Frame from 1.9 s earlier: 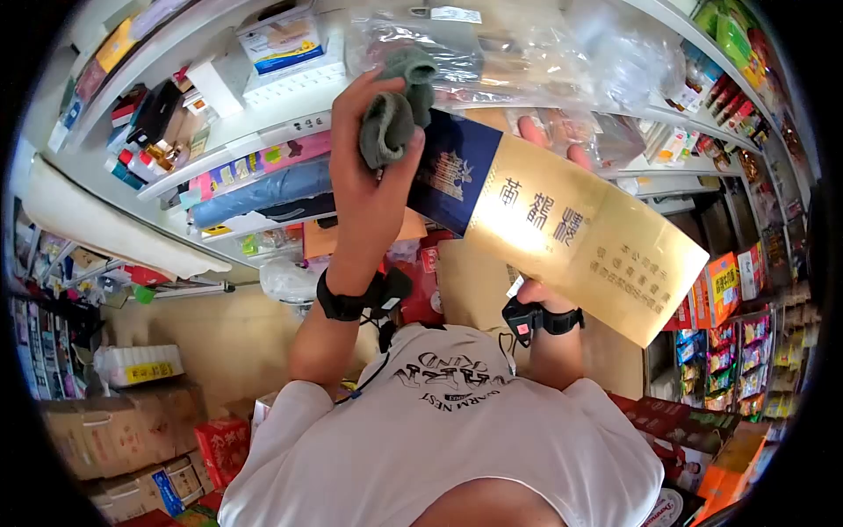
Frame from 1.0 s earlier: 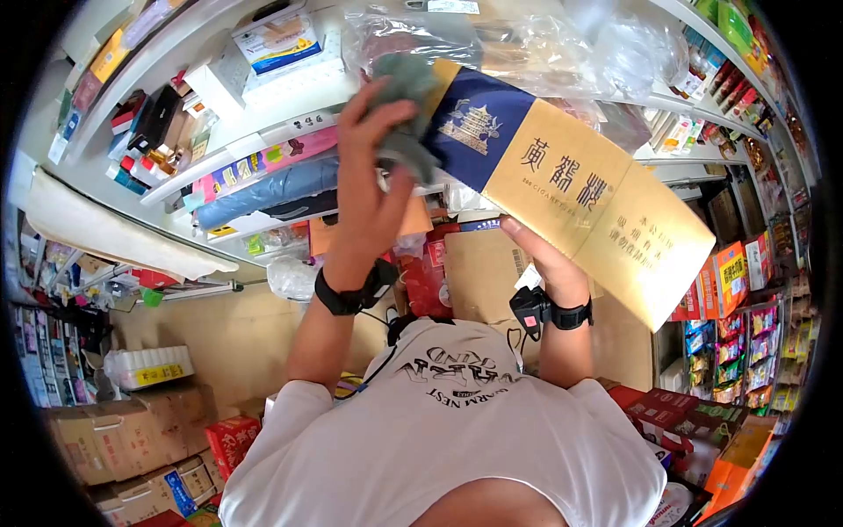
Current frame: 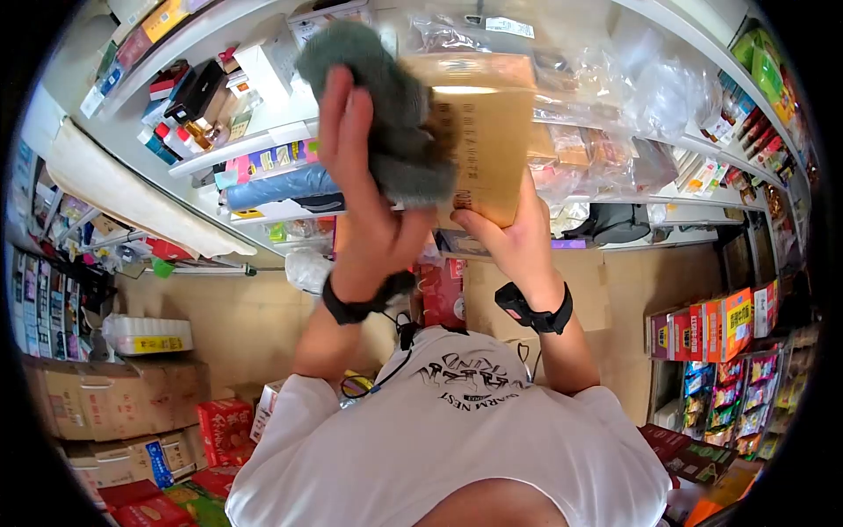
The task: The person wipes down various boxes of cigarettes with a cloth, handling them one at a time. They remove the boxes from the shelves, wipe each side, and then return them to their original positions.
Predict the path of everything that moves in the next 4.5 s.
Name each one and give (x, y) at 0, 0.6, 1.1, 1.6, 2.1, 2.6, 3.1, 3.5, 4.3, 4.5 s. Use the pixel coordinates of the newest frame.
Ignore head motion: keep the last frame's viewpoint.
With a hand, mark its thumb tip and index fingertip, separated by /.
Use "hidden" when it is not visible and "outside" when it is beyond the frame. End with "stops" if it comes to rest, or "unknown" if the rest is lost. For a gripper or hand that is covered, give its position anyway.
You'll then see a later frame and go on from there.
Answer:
green cleaning cloth: (389, 112) (443, 188) (467, 202) (387, 132) (270, 198) (128, 101) (207, 45) (256, 125) (406, 198) (412, 218)
gold and blue cigarette carton: (477, 138) (473, 130) (461, 145) (434, 225) (369, 234) outside outside outside stops
gold and blue cigarette carton: (556, 76) (556, 76) (556, 76) (556, 76) (556, 76) (556, 76) (556, 76) (556, 76) (575, 118) (572, 178)
left hand: (420, 163)/(340, 89) (455, 233)/(464, 192) (455, 274)/(490, 246) (389, 182)/(382, 113) (276, 232)/(279, 220) unknown
right hand: (458, 205)/(492, 169) (492, 203)/(501, 163) (469, 247)/(485, 166) (465, 290)/(457, 214) (460, 269)/(449, 215) (522, 180)/(516, 172) (582, 113)/(587, 101) (540, 70)/(551, 59) (601, 160)/(600, 152) (590, 239)/(594, 217)

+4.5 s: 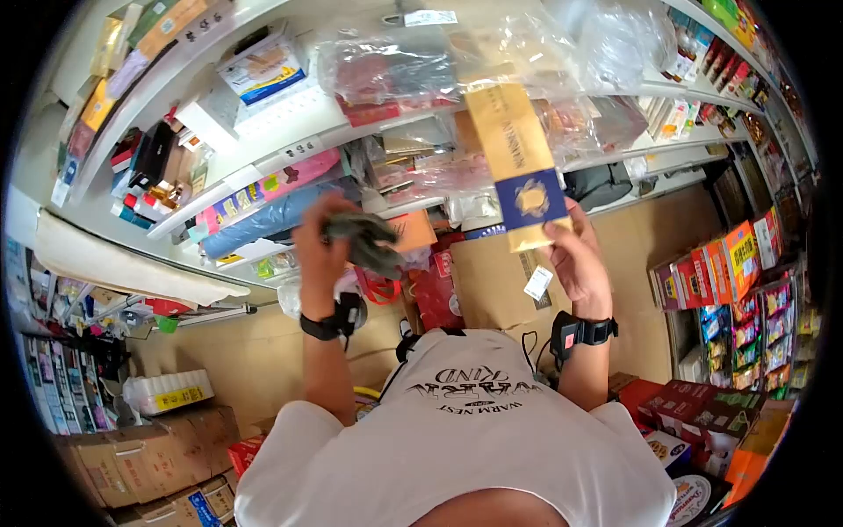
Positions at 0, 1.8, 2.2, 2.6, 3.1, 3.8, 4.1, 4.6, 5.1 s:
green cleaning cloth: (361, 240) (473, 286) (344, 183) (446, 288) (413, 256) (331, 248) (119, 252) (25, 205) (157, 214)
gold and blue cigarette carton: (516, 161) (427, 184) (436, 248) (488, 170) (455, 161) (431, 146) (146, 123) (44, 124) (73, 90)
left hand: (343, 220)/(338, 194) (441, 300)/(456, 306) (357, 218)/(330, 177) (427, 303)/(428, 291) (409, 280)/(403, 254) (355, 268)/(325, 222) (127, 262)/(138, 230) unknown
right hand: (550, 220)/(553, 195) (451, 264)/(432, 224) (477, 234)/(429, 214) (537, 157)/(472, 143) (473, 169)/(442, 167) (443, 192)/(439, 150) (404, 254)/(379, 210) (411, 235)/(397, 227) (464, 218)/(452, 213)

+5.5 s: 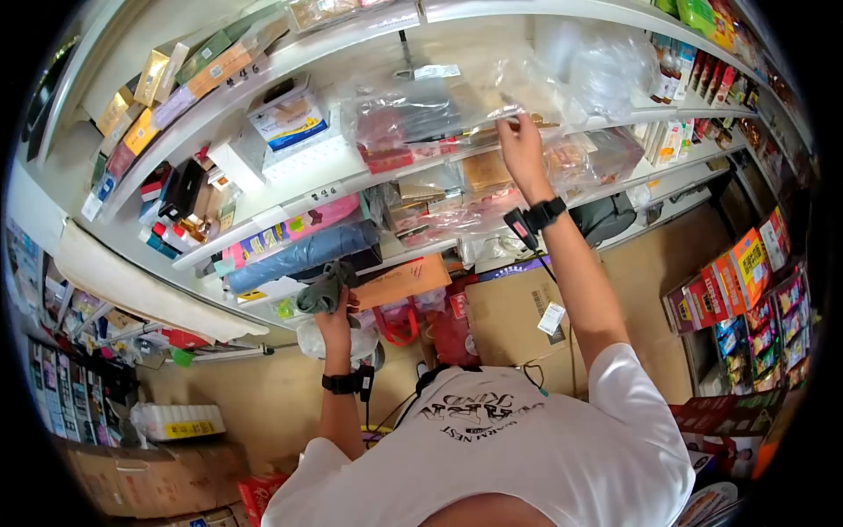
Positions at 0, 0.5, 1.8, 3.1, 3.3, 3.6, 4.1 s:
green cleaning cloth: (325, 287) (304, 292) (317, 288) (261, 336) (261, 321) (404, 293) (223, 296)
black Pride cigarette carton: (419, 112) (419, 112) (478, 208) (387, 305) (375, 297) (371, 285) (369, 297)
black Pride cigarette carton: hidden hidden (463, 225) (383, 304) (373, 293) (365, 282) (365, 299)
left hand: (341, 284)/(344, 287) (322, 289)/(317, 284) (330, 289)/(333, 292) (280, 330)/(264, 312) (290, 315)/(248, 291) (429, 323)/(404, 279) (242, 286)/(217, 267)
right hand: (496, 117)/(499, 106) (433, 98)/(441, 92) (532, 244)/(525, 234) (459, 286)/(469, 236) (450, 287)/(460, 238) (448, 279)/(460, 234) (498, 276)/(499, 232)

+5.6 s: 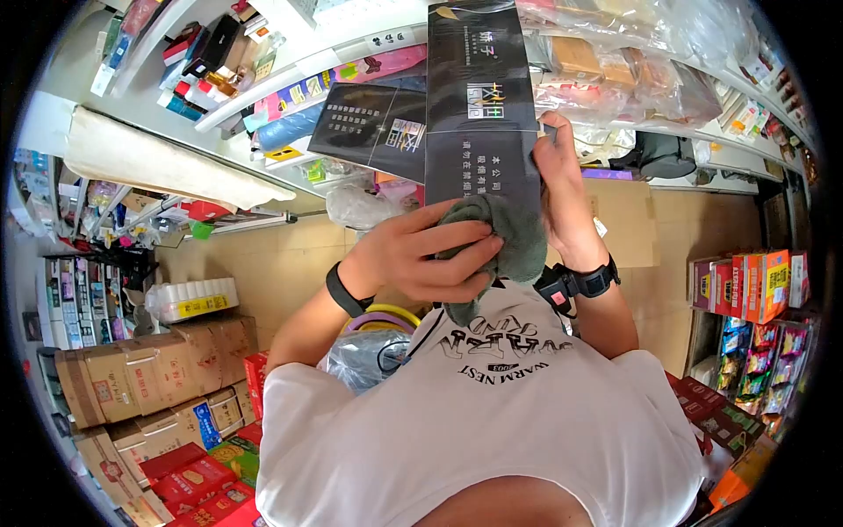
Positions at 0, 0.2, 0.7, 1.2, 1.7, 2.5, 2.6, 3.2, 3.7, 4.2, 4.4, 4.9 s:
green cleaning cloth: (494, 244) (481, 256) (437, 122) (466, 209) (71, 233) hidden outside (395, 80) (300, 156) (373, 162) (330, 110) (346, 250)
black Pride cigarette carton: (482, 112) (477, 110) (455, 180) (457, 120) hidden outside hidden hidden hidden hidden hidden hidden
black Pride cigarette carton: (389, 132) (386, 130) (379, 229) (359, 152) (397, 149) (496, 135) (498, 123) (436, 99) (381, 87) (428, 140) (405, 156) (378, 108)
left hand: (479, 255)/(480, 261) (467, 257)/(477, 264) (420, 143)/(449, 76) (443, 236)/(466, 201) unknown
right hand: (539, 132)/(537, 115) (520, 146)/(528, 111) (499, 204)/(495, 139) (502, 156)/(497, 132) (493, 164)/(493, 140) (565, 158)/(572, 138) (573, 153)/(579, 125) (569, 157)/(551, 101) (475, 199)/(476, 112) (528, 191)/(453, 185) (529, 191)/(418, 178) (502, 140)/(367, 124)

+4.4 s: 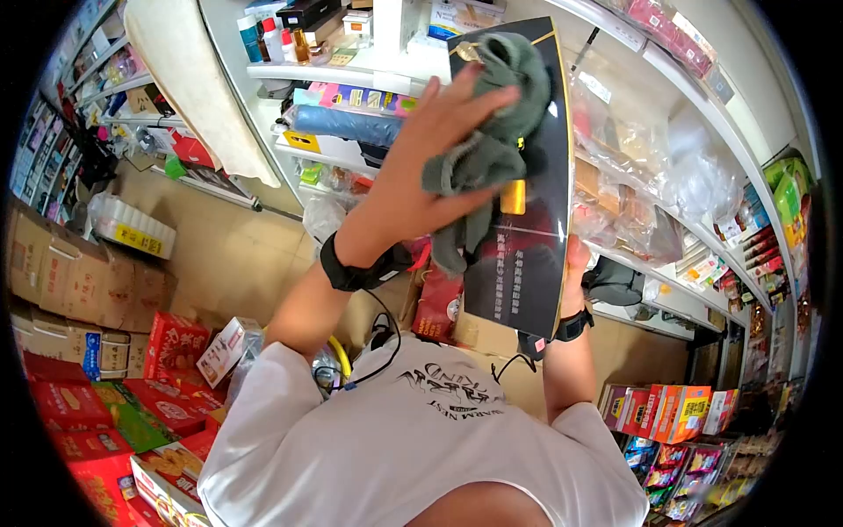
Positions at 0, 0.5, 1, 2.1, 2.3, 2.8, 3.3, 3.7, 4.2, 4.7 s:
green cleaning cloth: (490, 132) (420, 230) (303, 201) (341, 150) (363, 235) (378, 216) (372, 223) (366, 232) (431, 159) (552, 226)
black Pride cigarette carton: (516, 184) (531, 150) outside outside stops
red YunYan cigarette carton: (581, 122) (581, 122) (581, 122) (581, 122) (581, 122) (581, 122) (560, 99) (566, 119) (561, 212) (501, 170)
left hand: (494, 191)/(516, 105) (427, 267)/(426, 219) (257, 95)/(241, 80) (335, 103)/(344, 116) (359, 195)/(363, 208) (374, 189)/(377, 194) (368, 194)/(371, 198) (354, 196)/(359, 201) (402, 132)/(416, 115) (528, 245)/(566, 218)
right hand: (580, 231)/(486, 206) (579, 199)/(489, 154) (459, 203)/(474, 113) (582, 174)/(582, 165) (622, 142)/(629, 134) (559, 94)/(553, 105) (562, 80)/(551, 78) (587, 111)/(577, 107) (595, 270)/(585, 251) (554, 259)/(554, 228)

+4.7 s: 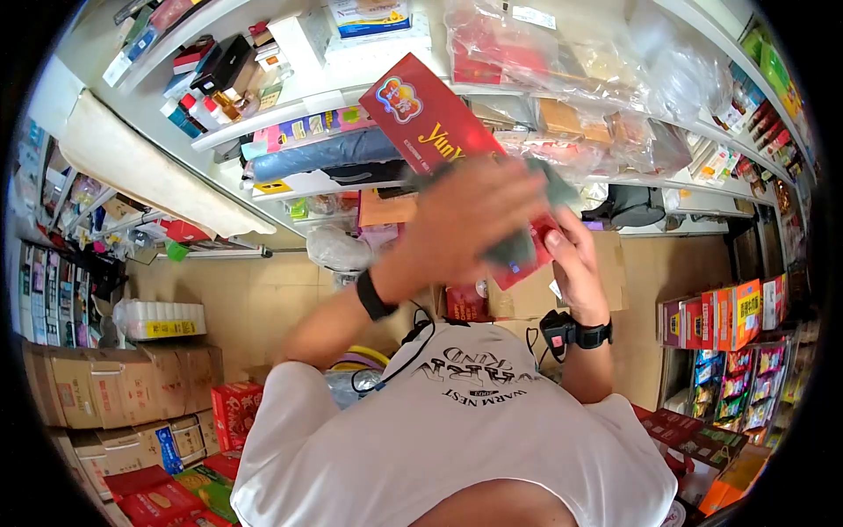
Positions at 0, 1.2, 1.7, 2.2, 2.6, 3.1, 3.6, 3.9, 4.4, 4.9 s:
green cleaning cloth: (524, 211) (310, 224) (377, 229) (245, 181) (304, 198) (438, 260) (406, 192) (358, 189) (336, 173) (399, 136)
red YunYan cigarette carton: (454, 158) (348, 119) (389, 137) (425, 189) (448, 182) (407, 139) (566, 138) (520, 161) (502, 162) (507, 179)
left hand: (505, 240)/(536, 198) (348, 247)/(343, 196) (381, 218)/(394, 198) (213, 171)/(240, 97) (286, 170)/(315, 136) (419, 198)/(438, 184) (422, 174)/(430, 161) (379, 172)/(374, 156) (341, 146)/(315, 124) (403, 125)/(391, 115)
right hand: (544, 238)/(536, 200) (459, 230)/(450, 135) (424, 236)/(464, 123) (477, 220)/(477, 129) (473, 217)/(492, 128) (438, 233)/(478, 125) (505, 216)/(522, 167) (578, 196)/(586, 149) (563, 181)/(530, 145) (520, 196)/(518, 165)

